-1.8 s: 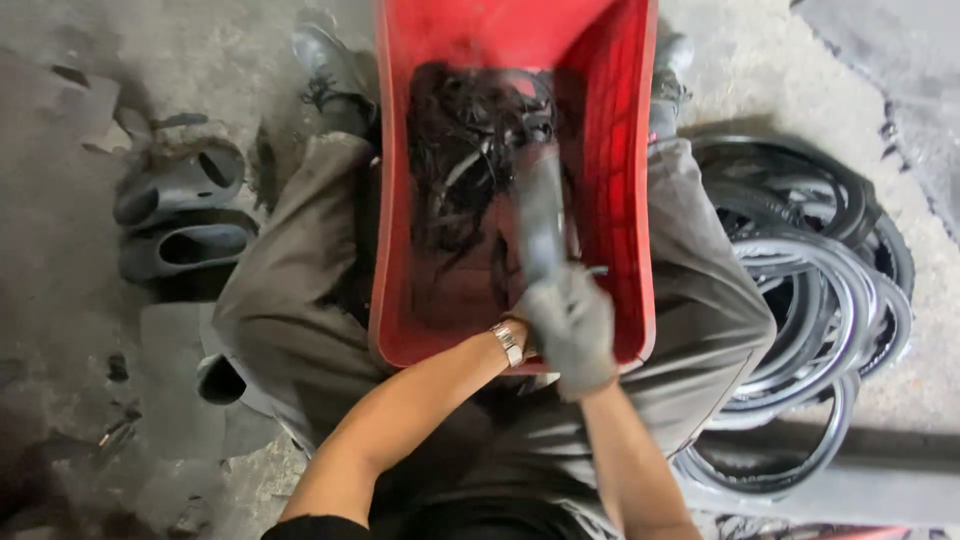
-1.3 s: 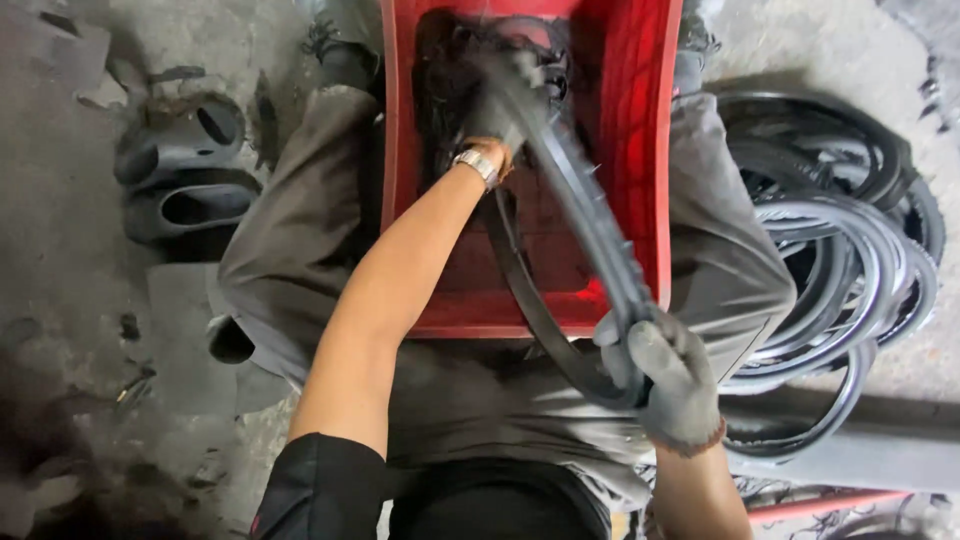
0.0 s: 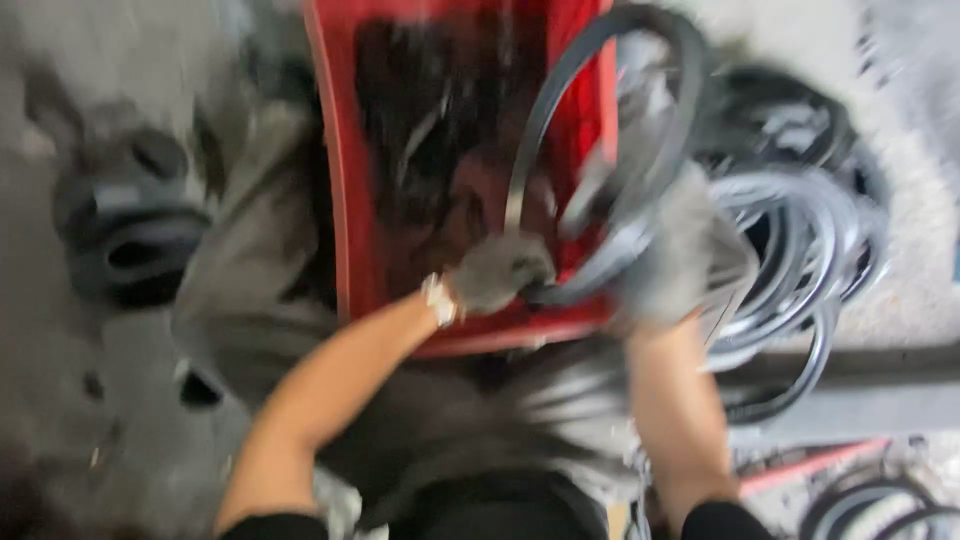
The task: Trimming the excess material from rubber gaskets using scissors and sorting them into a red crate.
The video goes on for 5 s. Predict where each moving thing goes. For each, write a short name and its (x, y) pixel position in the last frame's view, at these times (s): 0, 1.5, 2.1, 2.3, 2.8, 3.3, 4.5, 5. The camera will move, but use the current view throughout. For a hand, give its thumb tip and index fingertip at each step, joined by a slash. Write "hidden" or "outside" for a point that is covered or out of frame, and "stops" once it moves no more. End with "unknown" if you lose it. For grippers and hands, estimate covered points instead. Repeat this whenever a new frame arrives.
black rubber ring gasket: (615, 150) (563, 210) (573, 187) (510, 178) (481, 220) (494, 175) (515, 151) (528, 124)
green-handled scissors: hidden hidden hidden hidden hidden hidden (644, 230) (597, 259)
left hand: (545, 275)/(543, 283) (509, 204)/(505, 181) (535, 246)/(536, 239) (478, 198)/(501, 191) (455, 179)/(472, 182) (492, 228)/(461, 198) (501, 201)/(480, 205) (509, 138)/(505, 120)
right hand: (623, 222)/(590, 210) (624, 229)/(591, 242) (593, 233)/(574, 232) (521, 262)/(527, 240) (718, 324)/(722, 313) (750, 293)/(752, 291) (680, 252)/(637, 238) (603, 279)/(595, 261)

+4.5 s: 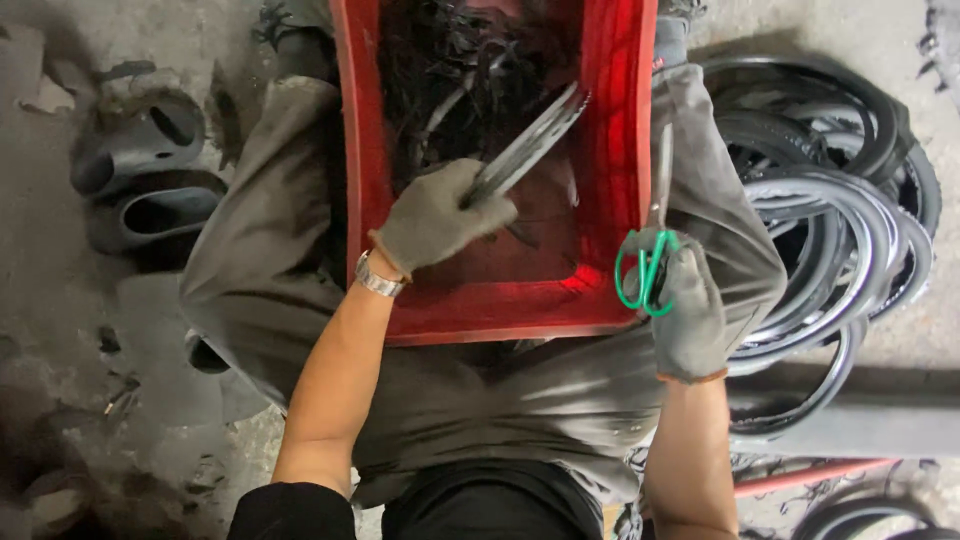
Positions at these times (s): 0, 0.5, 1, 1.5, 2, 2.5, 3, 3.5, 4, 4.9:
black rubber ring gasket: (522, 150) (534, 122) (487, 129) (496, 150) (585, 182) (501, 134) (459, 85) (501, 136) (538, 161) (548, 161)
green-handled scissors: (657, 237) (607, 265) (600, 280) (643, 291) (661, 169) (600, 183) (575, 211) (603, 252) (634, 300) (605, 293)
left hand: (505, 202)/(486, 204) (513, 137)/(510, 117) (520, 82)/(517, 62) (457, 219)/(445, 179) (535, 195)/(589, 142) (362, 110)/(371, 101) (363, 21)/outside (433, 76)/(475, 8) (484, 112)/(527, 100) (482, 115)/(535, 109)
right hand: (695, 263)/(650, 245) (611, 287)/(604, 268) (610, 316)/(608, 281) (655, 311)/(683, 305) (655, 208)/(684, 180) (552, 223)/(609, 207) (528, 251)/(561, 227) (565, 283)/(581, 261) (627, 313)/(645, 303) (592, 317)/(625, 283)

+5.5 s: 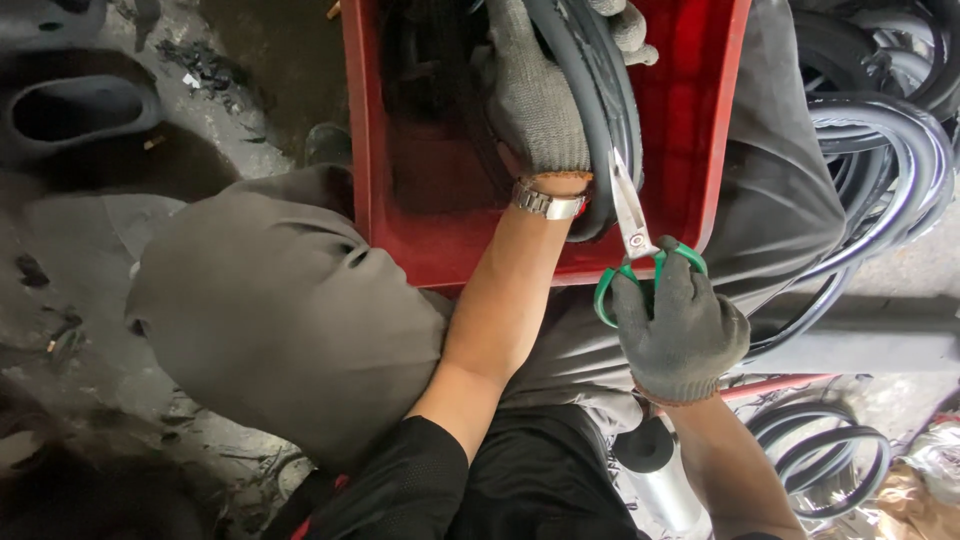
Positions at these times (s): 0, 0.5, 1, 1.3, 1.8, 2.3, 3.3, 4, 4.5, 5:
black rubber ring gasket: (588, 93) (583, 88) (598, 90) (600, 89) (599, 93) (600, 89) (611, 93) (606, 87) stops
green-handled scissors: (639, 246) (642, 250) (643, 258) (644, 240) (652, 262) (647, 246) (644, 237) (647, 233) (652, 249) (651, 237)
left hand: (500, 24)/(562, 9) (506, 1)/outside (510, 0)/outside (519, 7)/(602, 2) outside outside (544, 19)/(620, 10) (523, 7)/(614, 13) (533, 1)/(622, 13) (530, 4)/(627, 11)
right hand: (614, 270)/(661, 244) (622, 274)/(671, 245) (624, 282)/(669, 247) (620, 267)/(673, 231) (638, 287)/(679, 254) (626, 273)/(668, 241) (617, 266)/(668, 231) (623, 261)/(667, 236) (636, 277)/(671, 248) (634, 266)/(673, 235)

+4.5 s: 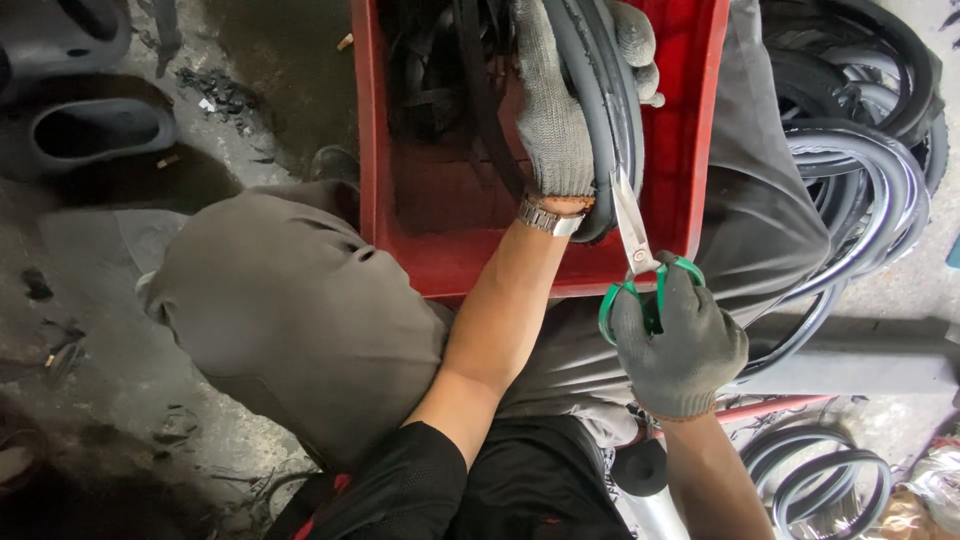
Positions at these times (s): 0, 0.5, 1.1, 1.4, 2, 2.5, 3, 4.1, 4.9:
green-handled scissors: (639, 258) (638, 247) (644, 242) (643, 240) (635, 235) (640, 226) (648, 227) (653, 205) (641, 259)
left hand: (528, 18)/(611, 33) (525, 22)/(615, 31) (538, 28)/(627, 56) (533, 30)/(616, 50) (538, 33)/(619, 38) (541, 28)/(625, 61) (538, 32)/(615, 49) (629, 100)/(602, 52) (544, 36)/(631, 51)
right hand: (624, 285)/(657, 257) (622, 274)/(659, 245) (626, 268)/(667, 241) (626, 270)/(665, 239) (612, 266)/(658, 230) (621, 255)/(666, 227) (628, 261)/(671, 228) (632, 245)/(681, 208) (624, 286)/(661, 249)

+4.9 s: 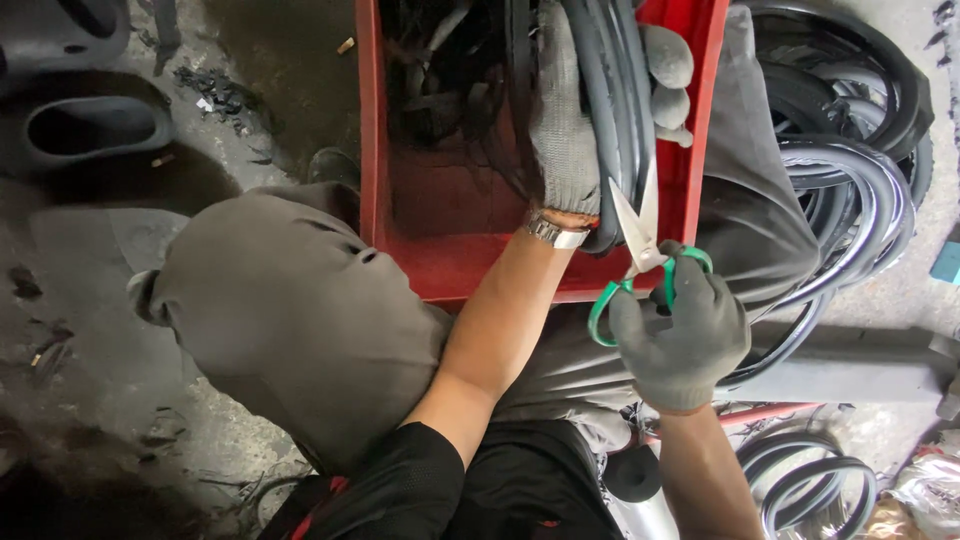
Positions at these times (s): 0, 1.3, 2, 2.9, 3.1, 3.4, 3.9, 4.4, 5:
black rubber ring gasket: (618, 108) (626, 109) (624, 106) (643, 131) (644, 129) (648, 110) (637, 100) (628, 108) (626, 106)
green-handled scissors: (646, 258) (658, 238) (655, 228) (710, 217) (707, 220) (707, 256) (664, 261) (663, 254) (667, 253)
left hand: (558, 34)/(643, 51) (562, 24)/(656, 63) (564, 34)/(656, 68) (605, 19)/(685, 22) (608, 42)/(666, 58) (649, 71)/(615, 4) (574, 27)/(645, 9) (585, 63)/(596, 32) (602, 76)/(586, 42)
right hand: (629, 285)/(667, 249) (634, 268)/(679, 234) (634, 261)/(684, 230) (652, 254)/(688, 225) (654, 260)/(685, 231) (686, 282)/(714, 263) (648, 288)/(681, 264) (643, 279)/(683, 252) (653, 278)/(686, 255)

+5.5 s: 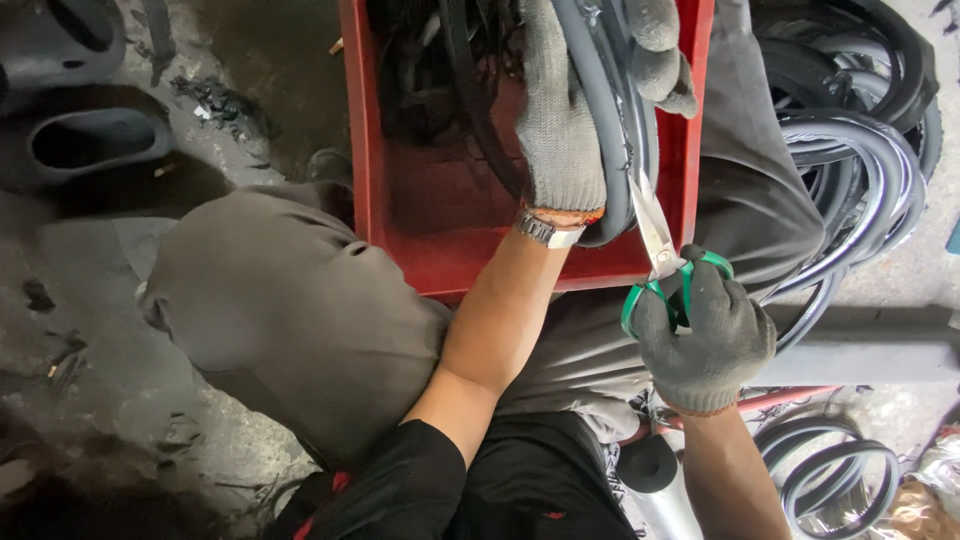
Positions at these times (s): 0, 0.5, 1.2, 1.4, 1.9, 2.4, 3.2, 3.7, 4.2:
green-handled scissors: (665, 260) (661, 258) (661, 246) (658, 241) (662, 233) (662, 227) (660, 226) (667, 216) (675, 243)
left hand: (595, 72)/(572, 31) (547, 30)/(621, 12) (604, 74)/(594, 38) (592, 70)/(588, 33) (556, 46)/(612, 50) (567, 58)/(605, 43) (572, 41)/(627, 45) (581, 54)/(622, 54) (555, 36)/(622, 38)
right hand: (652, 284)/(687, 254) (647, 285)/(684, 254) (643, 275)/(682, 247) (636, 271)/(685, 237) (641, 265)/(694, 233) (643, 263)/(699, 229) (636, 260)/(694, 221) (640, 250)/(702, 220) (671, 268)/(686, 253)

